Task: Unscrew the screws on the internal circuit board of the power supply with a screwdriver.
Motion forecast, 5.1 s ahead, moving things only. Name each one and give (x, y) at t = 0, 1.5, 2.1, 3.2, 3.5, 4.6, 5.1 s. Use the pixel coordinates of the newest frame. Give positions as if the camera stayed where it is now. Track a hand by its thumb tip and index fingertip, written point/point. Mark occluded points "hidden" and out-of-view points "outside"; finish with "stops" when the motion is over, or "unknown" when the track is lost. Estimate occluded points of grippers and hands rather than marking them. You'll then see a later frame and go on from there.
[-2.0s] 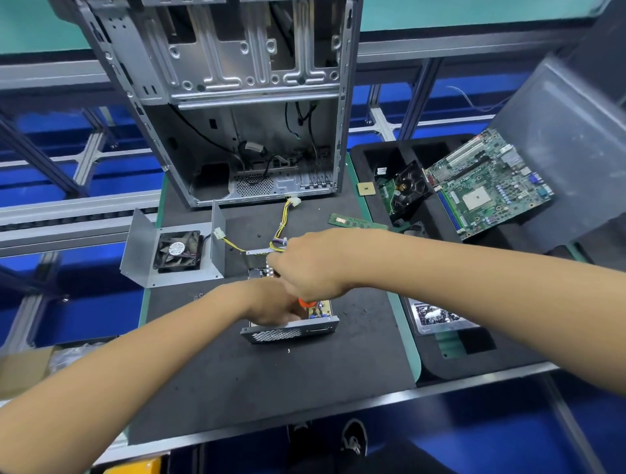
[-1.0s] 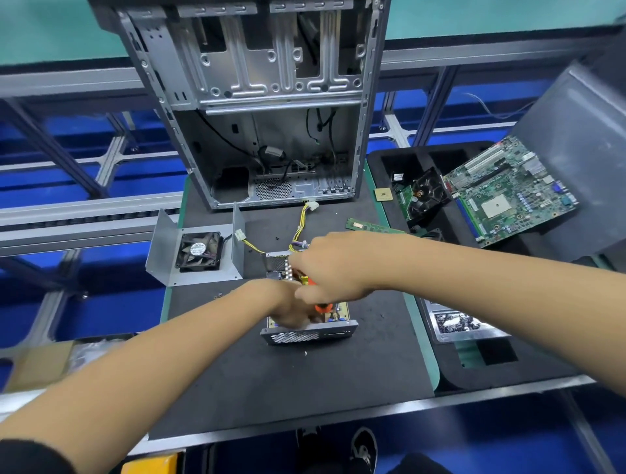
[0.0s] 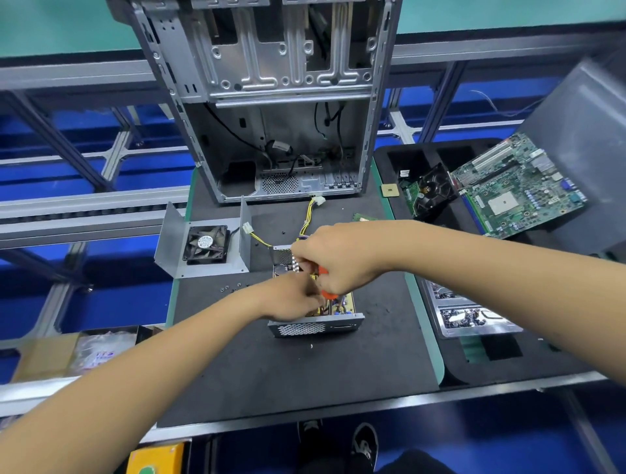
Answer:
left hand: (324, 297)/(313, 304) (320, 312)/(332, 316) (304, 308)/(308, 321) (310, 308)/(307, 302) (309, 309)/(309, 305) (305, 304)/(315, 306) (307, 303)/(310, 309)
right hand: (323, 275)/(311, 269) (324, 281)/(316, 276) (331, 274)/(333, 272) (309, 264)/(319, 260) (334, 280)/(320, 272) (318, 282)/(311, 270) unknown

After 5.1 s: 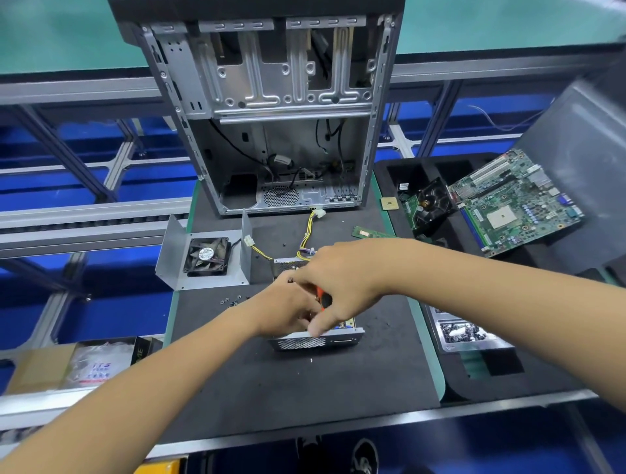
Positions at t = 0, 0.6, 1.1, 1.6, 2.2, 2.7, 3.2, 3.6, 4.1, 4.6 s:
orange and black screwdriver: (332, 308) (334, 303) (338, 296) (337, 279) (349, 271) (353, 277) (350, 284) (351, 284) (350, 286) (340, 305)
left hand: (307, 316)/(310, 323) (306, 314)/(311, 322) (318, 319)/(317, 323) (326, 321)/(314, 323) (322, 312)/(317, 317) (325, 318)/(308, 326) (317, 328)/(316, 338) (320, 323)/(319, 329) (326, 320)/(321, 328) (311, 325)/(322, 336)

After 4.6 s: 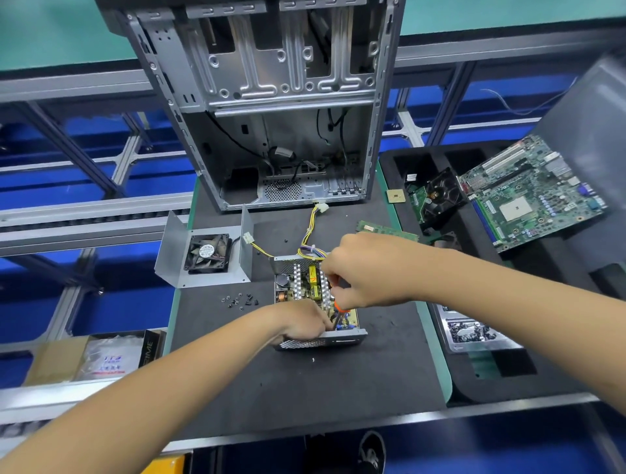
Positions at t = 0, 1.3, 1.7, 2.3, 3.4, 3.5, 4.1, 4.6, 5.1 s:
orange and black screwdriver: (340, 307) (337, 313) (337, 309) (334, 320) (336, 319) (336, 319) (337, 312) (337, 312) (335, 307)
left hand: (313, 325)/(324, 335) (311, 326)/(328, 335) (322, 324)/(324, 332) (322, 323)/(322, 331) (332, 321)/(327, 329) (331, 319)/(325, 329) (329, 320)/(328, 325) (323, 319)/(320, 324) (315, 320)/(323, 326)
right hand: (337, 290)/(345, 284) (332, 289)/(343, 281) (332, 285)/(343, 279) (331, 291)/(347, 285) (336, 290)/(350, 284) (335, 291)/(349, 283) (339, 280)/(352, 278) (344, 300)/(338, 310) (324, 309)/(330, 293)

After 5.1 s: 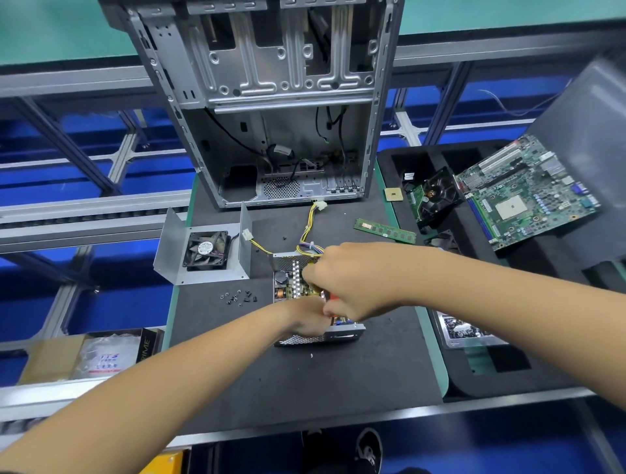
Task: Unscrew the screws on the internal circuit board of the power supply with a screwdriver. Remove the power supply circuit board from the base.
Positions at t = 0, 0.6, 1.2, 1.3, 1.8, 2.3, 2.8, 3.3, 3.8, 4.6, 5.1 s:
orange and black screwdriver: (334, 301) (333, 311) (336, 309) (339, 309) (347, 293) (363, 266) (378, 275) (366, 277) (378, 292) stops
gray metal power supply base: (316, 313) (316, 313) (316, 313) (316, 313) (316, 313) (316, 313) (316, 313) (316, 313) (316, 313) (315, 322) (314, 327)
left hand: (314, 315)/(321, 321) (312, 320)/(317, 326) (322, 318)/(323, 323) (317, 319)/(323, 326) (331, 318)/(317, 318) (324, 296)/(321, 302) (302, 260)/(293, 270) (300, 274)/(286, 286) (301, 277)/(291, 284) (298, 275)/(281, 288) (301, 265)/(287, 274)
right hand: (323, 303)/(329, 288) (309, 290)/(331, 286) (353, 287)/(342, 297) (355, 287)/(343, 297) (343, 284)/(342, 274) (357, 249)/(361, 243) (365, 248)/(370, 246) (361, 248)/(352, 227) (336, 267)/(357, 282) (323, 278)/(340, 287) (340, 308)/(365, 307)

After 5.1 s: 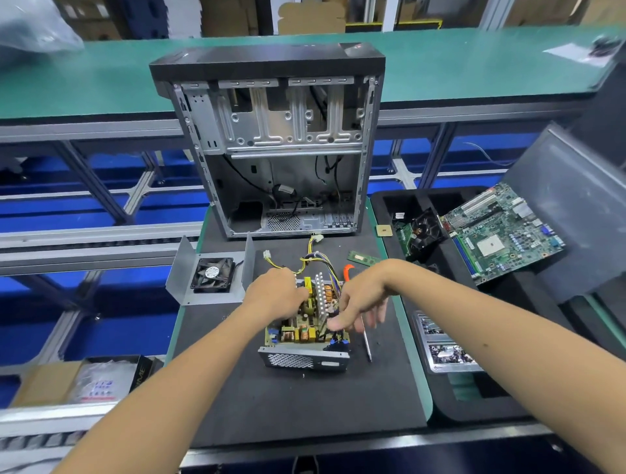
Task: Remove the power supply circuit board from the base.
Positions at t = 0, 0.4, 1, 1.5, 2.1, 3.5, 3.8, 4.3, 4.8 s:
power supply circuit board with wires: (308, 315) (311, 312) (317, 313) (326, 305) (317, 284) (301, 263) stops
gray metal power supply base: (305, 343) (310, 341) (317, 342) (323, 337) (323, 337) (319, 329) stops
left hand: (296, 287)/(284, 294) (296, 288)/(281, 294) (301, 291)/(286, 300) (306, 287)/(294, 293) (296, 264)/(282, 267) (287, 249)/(278, 256) (288, 252)/(278, 261) (288, 243)/(276, 262) (282, 248)/(273, 269)
right hand: (329, 325)/(352, 327) (349, 346)/(358, 348) (360, 334)/(349, 328) (376, 316)/(362, 314) (366, 294)/(348, 292) (340, 284)/(338, 288) (331, 288)/(336, 278) (353, 341)/(349, 353) (361, 336)/(353, 350)

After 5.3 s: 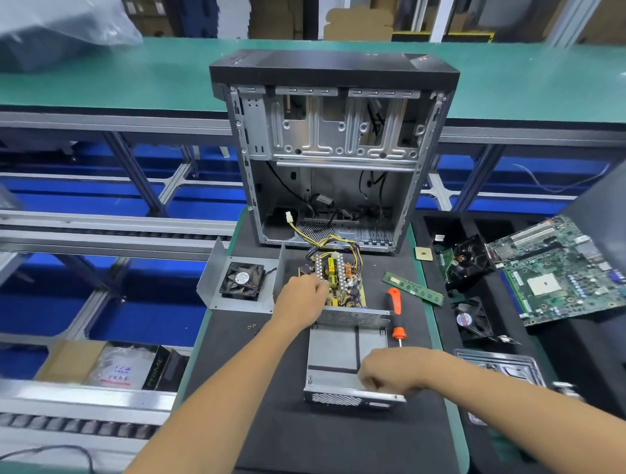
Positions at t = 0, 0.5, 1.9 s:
left hand: (320, 278)/(312, 298) (333, 284)/(325, 307) (298, 267)/(283, 290)
right hand: (386, 373)/(380, 387) (394, 370)/(382, 371) (271, 328)/(269, 330)

